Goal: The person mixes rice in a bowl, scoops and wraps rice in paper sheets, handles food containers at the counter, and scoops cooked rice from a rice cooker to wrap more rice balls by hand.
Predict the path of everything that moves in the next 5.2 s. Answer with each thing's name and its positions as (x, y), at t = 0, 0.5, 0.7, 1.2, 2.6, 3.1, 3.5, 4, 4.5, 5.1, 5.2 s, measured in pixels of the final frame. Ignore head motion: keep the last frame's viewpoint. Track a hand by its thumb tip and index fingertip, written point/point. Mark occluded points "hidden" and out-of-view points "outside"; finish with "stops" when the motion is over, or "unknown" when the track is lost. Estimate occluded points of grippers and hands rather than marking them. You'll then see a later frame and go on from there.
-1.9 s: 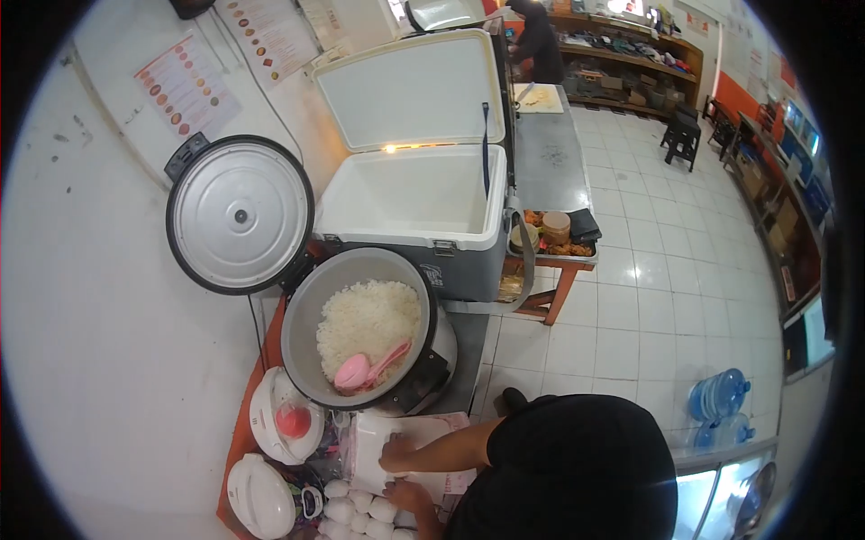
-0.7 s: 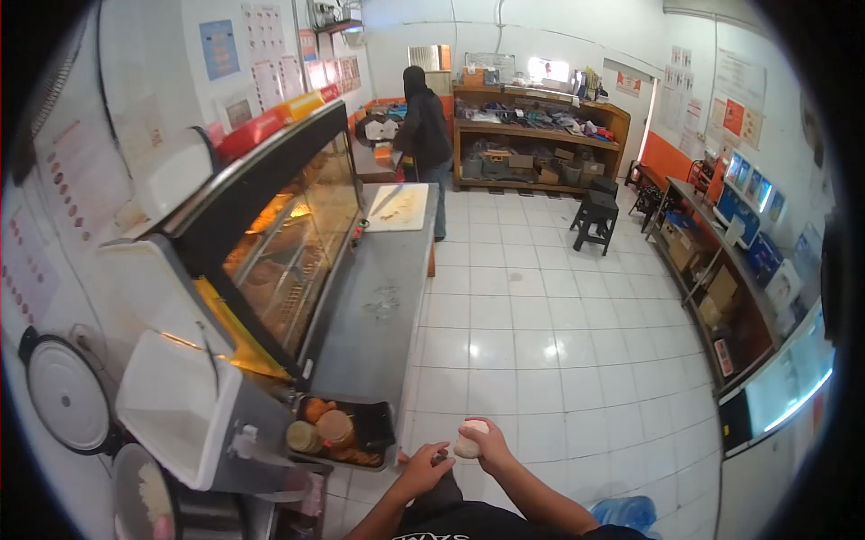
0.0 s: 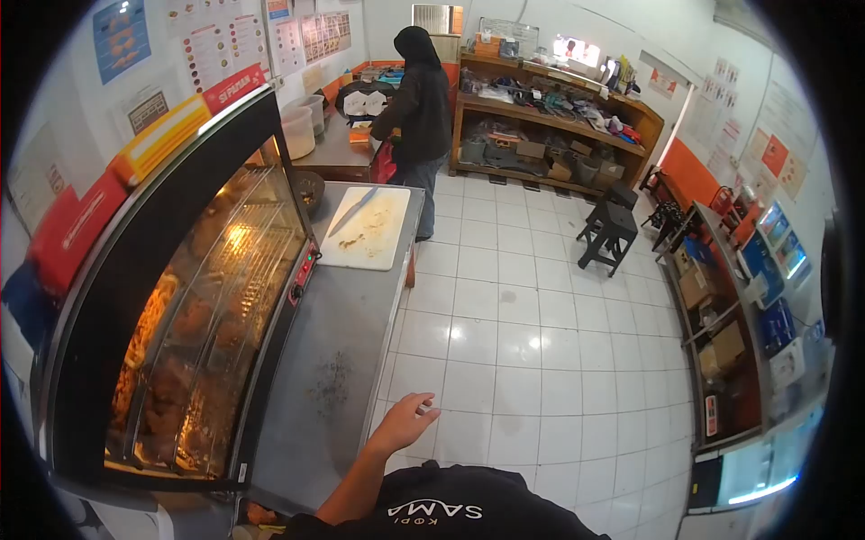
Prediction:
paper-wrapped rice ball: (528, 469) (567, 396) (566, 317) (500, 235) (472, 181) (473, 178) (463, 180) (453, 182) (454, 174) (457, 180) (461, 181)
left hand: (438, 411)/(433, 397) (498, 307)/(486, 301) (516, 270)/(505, 265) (501, 234)/(489, 231) (472, 179)/(463, 181) (481, 173)/(462, 173) (471, 178)/(449, 181) (461, 183)/(437, 183) (465, 174)/(449, 173) (466, 179)/(454, 179) (472, 179)/(459, 180)
right hand: (545, 498)/(550, 494) (561, 393)/(565, 391) (561, 305)/(564, 310) (494, 226)/(491, 230) (466, 178)/(463, 182) (466, 176)/(464, 181) (456, 175)/(454, 179) (449, 174)/(447, 179) (454, 166)/(448, 172) (463, 176)/(455, 184) (466, 179)/(458, 185)

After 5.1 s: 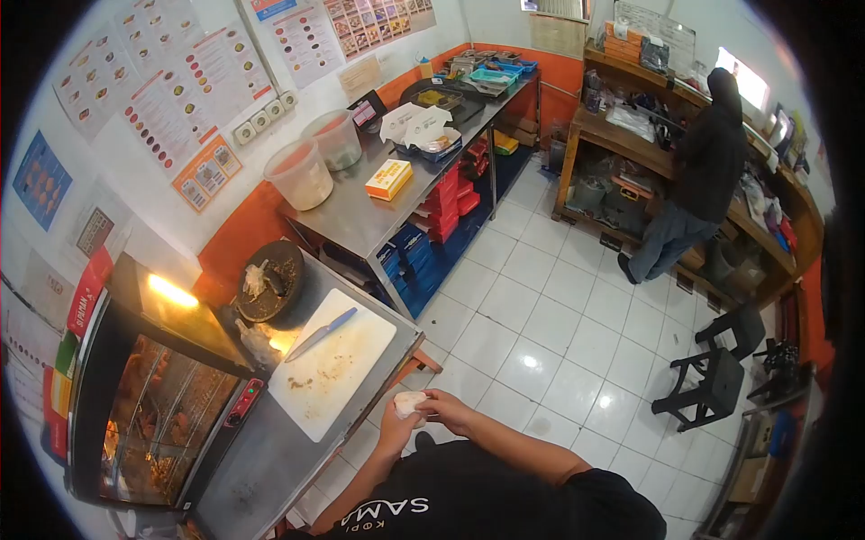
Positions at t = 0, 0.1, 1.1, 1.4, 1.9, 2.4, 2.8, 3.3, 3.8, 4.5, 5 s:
paper-wrapped rice ball: (408, 402) (419, 402) (453, 402) (451, 403) (435, 416) (343, 488) outside outside outside hidden hidden
left hand: (419, 411)/(408, 395) (433, 410)/(420, 394) (467, 410)/(452, 393) (464, 413)/(449, 395) (449, 433)/(417, 404) (354, 505)/(322, 481) outside unknown
right hand: (417, 404)/(415, 394) (424, 407)/(421, 395) (456, 402)/(452, 388) (453, 405)/(450, 391) (427, 419)/(431, 400) (335, 497)/(335, 481) outside outside outside unknown

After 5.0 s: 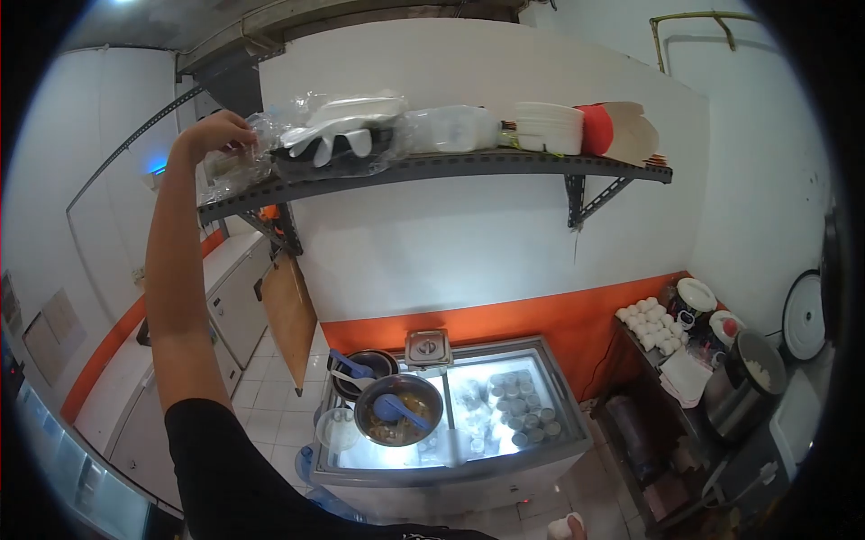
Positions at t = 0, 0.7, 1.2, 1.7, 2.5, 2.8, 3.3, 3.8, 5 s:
paper-wrapped rice ball: (561, 528) (522, 534) outside outside hidden hidden hidden hidden hidden
clear plastic clamshell container: hidden (239, 121) (247, 107) (335, 175) hidden hidden hidden hidden hidden
left hand: (252, 135)/(250, 142) (242, 104)/(238, 99) (249, 89)/(239, 77) (359, 298)/(325, 305) unknown
right hand: (569, 520)/(567, 514) (529, 526)/(534, 516) (530, 539)/(533, 529) (532, 529)/(535, 523) unknown

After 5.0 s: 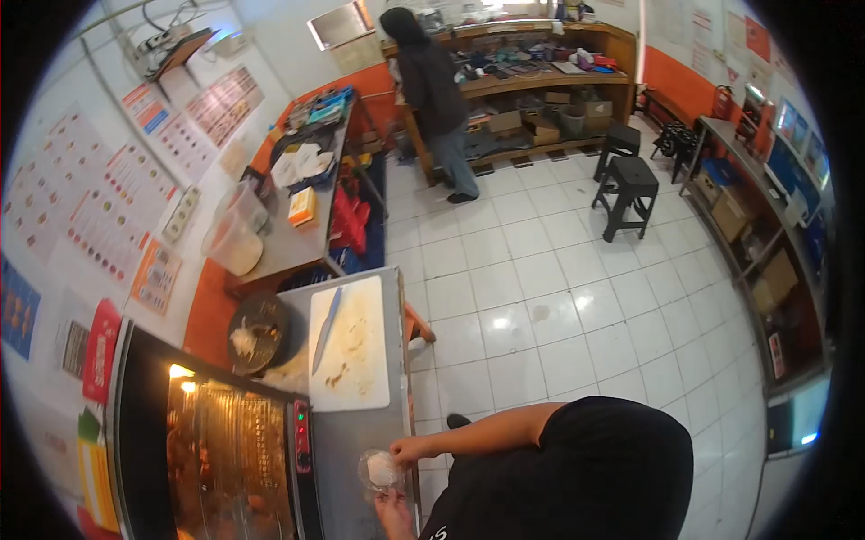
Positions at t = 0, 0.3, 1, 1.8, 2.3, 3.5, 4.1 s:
paper-wrapped rice ball: (381, 468) (390, 354) (470, 193) (415, 142) (382, 128) (301, 172) (297, 195)
clear plastic clamshell container: (380, 471) (388, 350) (462, 179) (411, 128) (375, 116) (296, 160) (293, 184)
left hand: (392, 489)/(383, 487) (389, 380)/(379, 375) (455, 207)/(452, 203) (411, 151)/(407, 152) (378, 135)/(374, 136) (304, 175)/(302, 176) (296, 198)/(296, 203)
right hand: (392, 462)/(398, 461) (406, 354)/(408, 354) (483, 204)/(486, 205) (431, 143)/(431, 145) (396, 129)/(397, 131) (316, 156)/(313, 161) (328, 156)/(327, 160)

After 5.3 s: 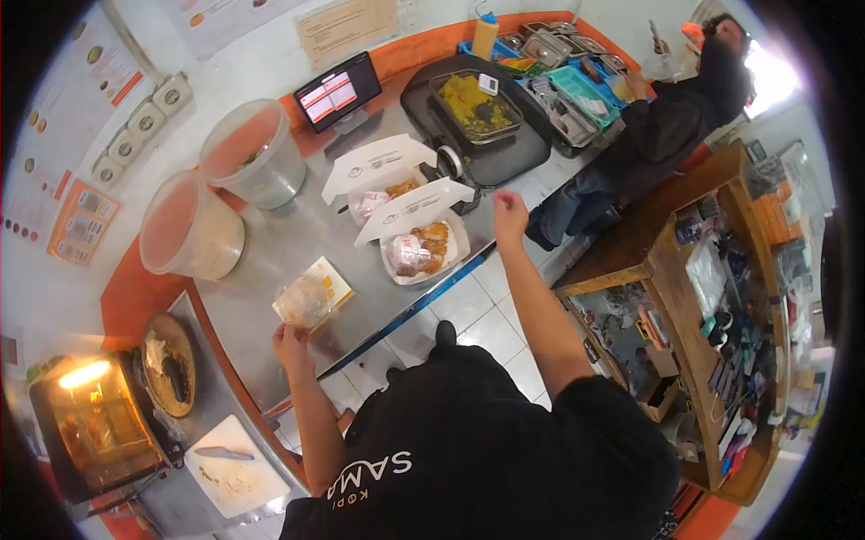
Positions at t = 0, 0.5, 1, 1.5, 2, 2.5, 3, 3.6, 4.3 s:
paper-wrapped rice ball: (307, 300) (305, 302) (307, 304) (308, 303) (311, 284) (290, 243) (294, 244) (315, 240) (348, 244)
clear plastic clamshell container: (305, 302) (304, 303) (307, 304) (307, 304) (309, 285) (290, 243) (294, 242) (315, 240) (346, 243)
left hand: (291, 321)/(286, 320) (291, 323)/(293, 318) (293, 322)/(299, 323) (309, 324)/(310, 316) (303, 306)/(307, 288) (291, 275)/(295, 260) (295, 274)/(301, 256) (306, 281)/(316, 259) (349, 278)/(358, 259)
right hand: (492, 197)/(493, 193) (470, 163)/(476, 158) (479, 195)/(482, 199) (508, 250)/(509, 255) (416, 285)/(415, 285) (355, 268)/(354, 263) (330, 262)/(347, 255) (354, 264)/(363, 258) (389, 270)/(386, 259)

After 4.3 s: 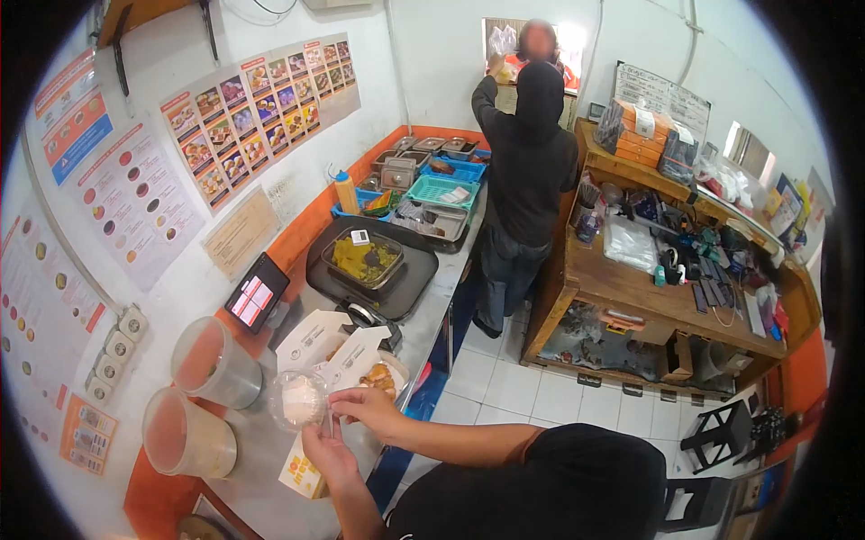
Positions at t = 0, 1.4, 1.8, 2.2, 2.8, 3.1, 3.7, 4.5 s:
paper-wrapped rice ball: (300, 400) (316, 403) (316, 403) (299, 422) (294, 471) stops
clear plastic clamshell container: (299, 400) (316, 402) (315, 400) (301, 424) (294, 471) stops
left hand: (311, 422)/(313, 408) (329, 426)/(328, 413) (327, 426)/(327, 414) (308, 449)/(308, 443) (301, 487)/(303, 486) (301, 486)/(302, 486) (307, 490)/(299, 490) outside
right hand: (334, 406)/(330, 400) (339, 410)/(344, 401) (338, 408)/(345, 398) (343, 422)/(340, 405) (398, 429)/(396, 429) (409, 431)/(408, 431) (468, 469)/(466, 469) (526, 485)/(523, 486)

